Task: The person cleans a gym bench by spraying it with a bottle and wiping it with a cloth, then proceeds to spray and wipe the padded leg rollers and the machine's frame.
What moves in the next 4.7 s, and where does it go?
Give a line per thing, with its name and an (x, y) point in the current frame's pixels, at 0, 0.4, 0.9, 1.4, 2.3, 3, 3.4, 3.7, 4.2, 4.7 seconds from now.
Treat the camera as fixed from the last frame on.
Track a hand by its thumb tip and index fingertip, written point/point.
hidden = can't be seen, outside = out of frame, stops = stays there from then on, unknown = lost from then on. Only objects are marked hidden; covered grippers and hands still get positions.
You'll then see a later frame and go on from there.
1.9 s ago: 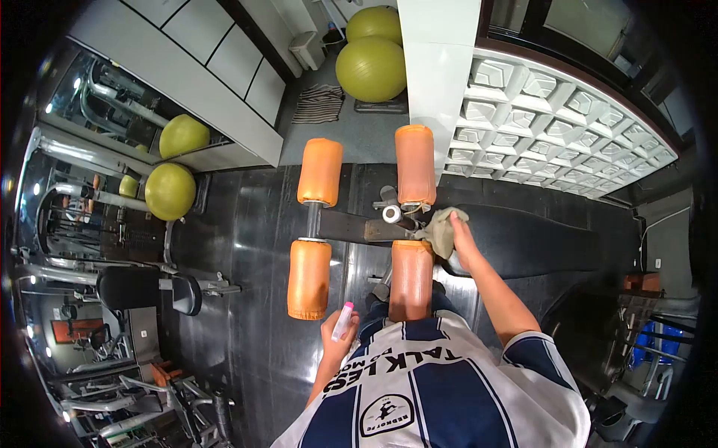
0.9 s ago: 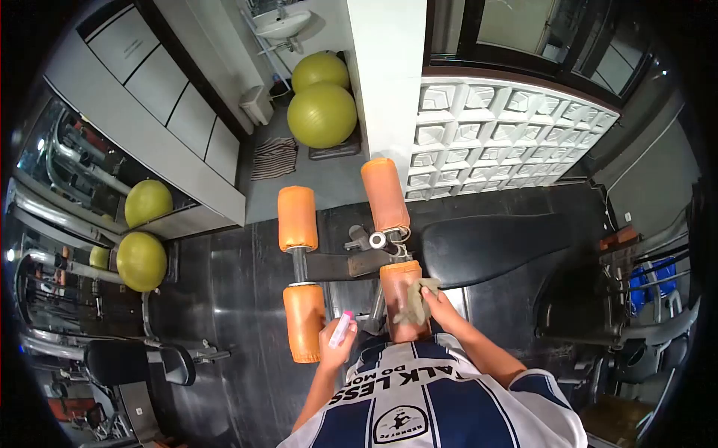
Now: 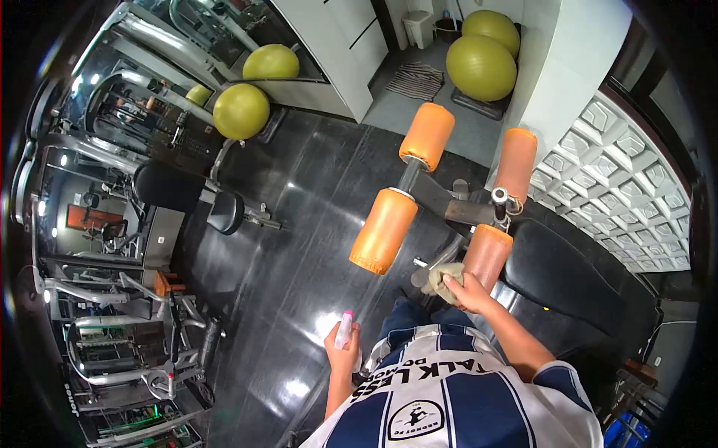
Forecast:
clear spray bottle with pink nozzle: (344, 330) (338, 281) (296, 260) (301, 269) (351, 218) (374, 228) (358, 225) (347, 205) (356, 216) (348, 199)
beige cleaning cloth: (442, 280) (459, 294) (380, 236) (385, 213) (415, 197) (366, 292) (414, 200) (384, 250) (411, 234) (372, 254)
left hand: (356, 321)/(355, 323) (348, 278)/(337, 288) (307, 259)/(301, 262) (312, 270)/(308, 271) (360, 222)/(367, 219) (371, 232)/(387, 233) (359, 231)/(374, 230) (346, 214)/(359, 213) (353, 223)/(370, 220) (350, 205)/(366, 199)
right hand: (445, 275)/(442, 278) (467, 286)/(460, 286) (369, 258)/(372, 235) (377, 232)/(375, 210) (408, 190)/(415, 182) (382, 279)/(383, 279) (399, 210)/(413, 202) (360, 254)/(372, 251) (394, 230)/(407, 225) (347, 266)/(354, 254)

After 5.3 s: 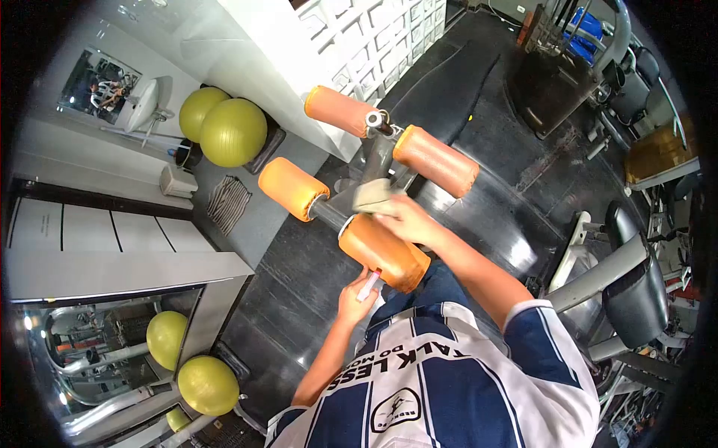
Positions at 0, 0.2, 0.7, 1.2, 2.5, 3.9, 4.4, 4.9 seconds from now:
clear spray bottle with pink nozzle: (368, 286) (350, 296) (378, 270) (355, 306) (402, 321) (351, 358) (304, 347) (288, 337)
beige cleaning cloth: (374, 197) (353, 230) (420, 272) (355, 204) (373, 235) (409, 261) (405, 268) (366, 240)
left hand: (375, 289)/(376, 272) (361, 296)/(357, 283) (381, 271)/(385, 252) (364, 304)/(359, 294) (398, 305)/(387, 301) (354, 346)/(351, 340) (311, 340)/(311, 336) (294, 328)/(297, 327)
right hand: (378, 217)/(375, 202) (360, 254)/(352, 239) (425, 276)/(425, 270) (362, 229)/(358, 215) (392, 253)/(380, 251) (426, 271)/(417, 261) (410, 284)/(409, 265) (369, 247)/(366, 231)

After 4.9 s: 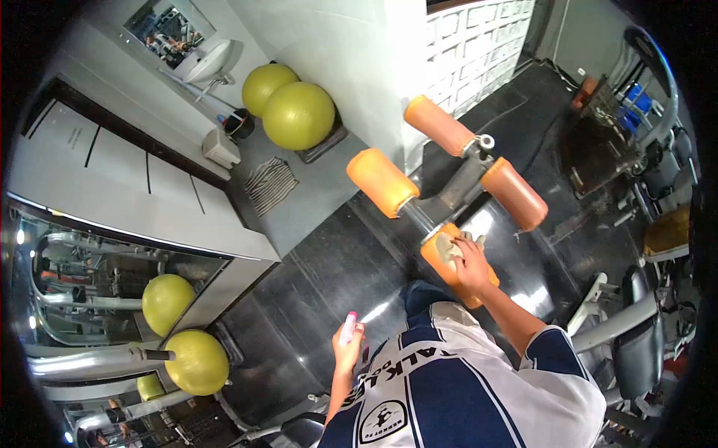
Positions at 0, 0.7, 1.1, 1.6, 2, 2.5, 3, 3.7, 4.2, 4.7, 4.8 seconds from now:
clear spray bottle with pink nozzle: (349, 330) (348, 217) (352, 181) (402, 155) (399, 168) (391, 172) (406, 130) (408, 164) stops
beige cleaning cloth: (454, 249) (444, 198) (441, 209) (442, 235) (488, 208) (484, 199) (482, 172) (455, 169) (464, 160) (452, 161) (444, 181)
left hand: (360, 322)/(360, 323) (360, 214)/(356, 218) (362, 185)/(358, 185) (406, 159)/(402, 154) (406, 173)/(397, 171) (402, 180)/(397, 185) (419, 129)/(419, 133) (417, 174)/(420, 164) stops
right hand: (456, 255)/(456, 240) (446, 202)/(446, 199) (442, 212)/(446, 211) (442, 239)/(448, 238) (492, 210)/(493, 210) (490, 197)/(492, 199) (476, 174)/(488, 176) (459, 173)/(467, 172) (460, 167)/(469, 161) (454, 169)/(464, 167) (449, 179)/(458, 177)

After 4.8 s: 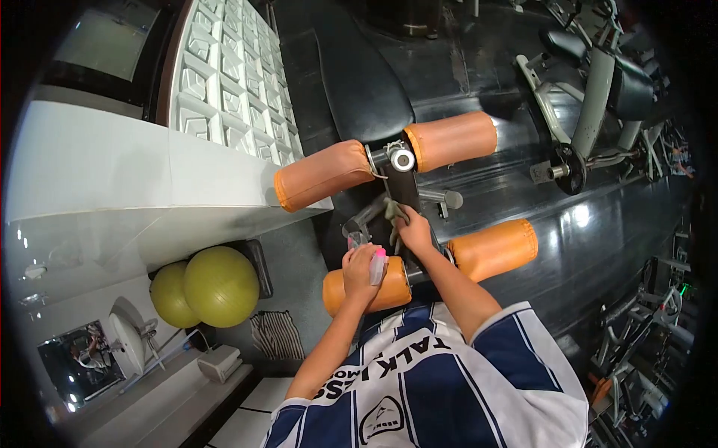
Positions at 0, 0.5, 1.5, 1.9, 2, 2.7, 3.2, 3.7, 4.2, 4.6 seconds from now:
beige cleaning cloth: (395, 216) (369, 154) (394, 136) (400, 131) (398, 131) (411, 183) (403, 219) (411, 234) (429, 265) (396, 223)
left hand: (387, 256)/(378, 246) (386, 255)/(376, 245) (384, 250)/(374, 241) (382, 248)/(371, 240) (383, 248)/(371, 240) (381, 252)/(371, 246) (380, 246)/(370, 239) stops
right hand: (396, 210)/(397, 196) (379, 182)/(373, 156) (401, 140)/(397, 135) (412, 155)/(406, 141) (410, 151)/(406, 140) (415, 193)/(414, 179) (405, 218)/(400, 206) (419, 239)/(408, 230) (435, 271)/(424, 264) (399, 226)/(394, 215)

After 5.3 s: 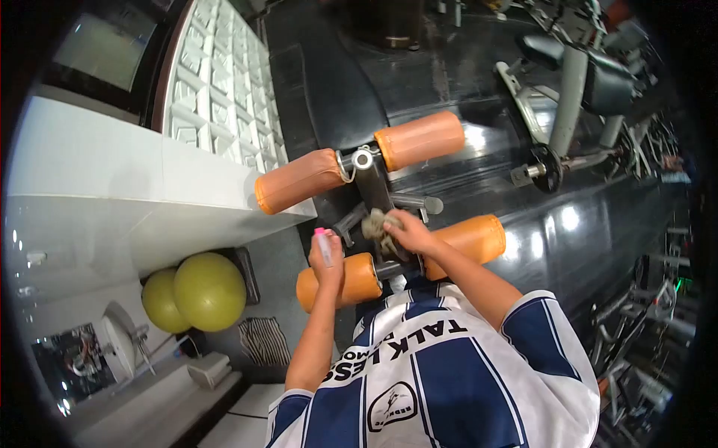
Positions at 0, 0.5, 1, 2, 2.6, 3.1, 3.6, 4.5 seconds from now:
clear spray bottle with pink nozzle: (324, 248) (349, 316) (388, 345) (348, 384) (340, 372) (348, 374) (351, 369) (340, 368)
beige cleaning cloth: (380, 228) (446, 279) (466, 320) (386, 265) (379, 247) (386, 276) (392, 260) (388, 275)
left hand: (336, 233)/(330, 230) (362, 308)/(357, 304) (399, 338)/(391, 344) (358, 375)/(355, 379) (351, 363)/(344, 369) (360, 365)/(352, 370) (364, 360)/(360, 360) (349, 356)/(347, 354)
right hand: (387, 224)/(388, 219) (457, 274)/(456, 271) (471, 317)/(472, 313) (398, 283)/(384, 259) (374, 253)/(376, 242) (405, 284)/(392, 270) (403, 271)/(394, 260) (400, 293)/(384, 277)

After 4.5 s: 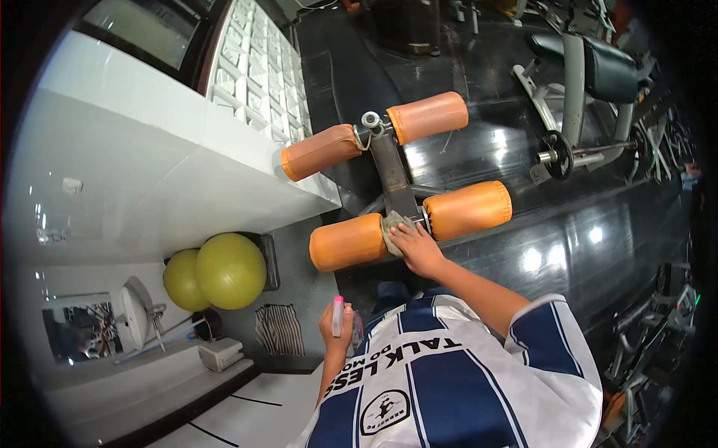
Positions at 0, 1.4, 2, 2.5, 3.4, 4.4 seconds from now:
clear spray bottle with pink nozzle: (340, 319) (309, 309) (296, 266) (302, 263) (304, 254) (309, 259)
beige cleaning cloth: (395, 231) (392, 243) (350, 229) (353, 225) (355, 223) (344, 242)
left hand: (350, 306)/(349, 306) (313, 296)/(312, 288) (306, 265)/(307, 257) (313, 262)/(314, 255) (314, 252)/(318, 246) (315, 235)/(320, 230)
right hand: (406, 251)/(391, 232) (389, 259)/(391, 240) (350, 243)/(345, 226) (350, 241)/(343, 226) (357, 244)/(348, 225) (351, 253)/(340, 233)

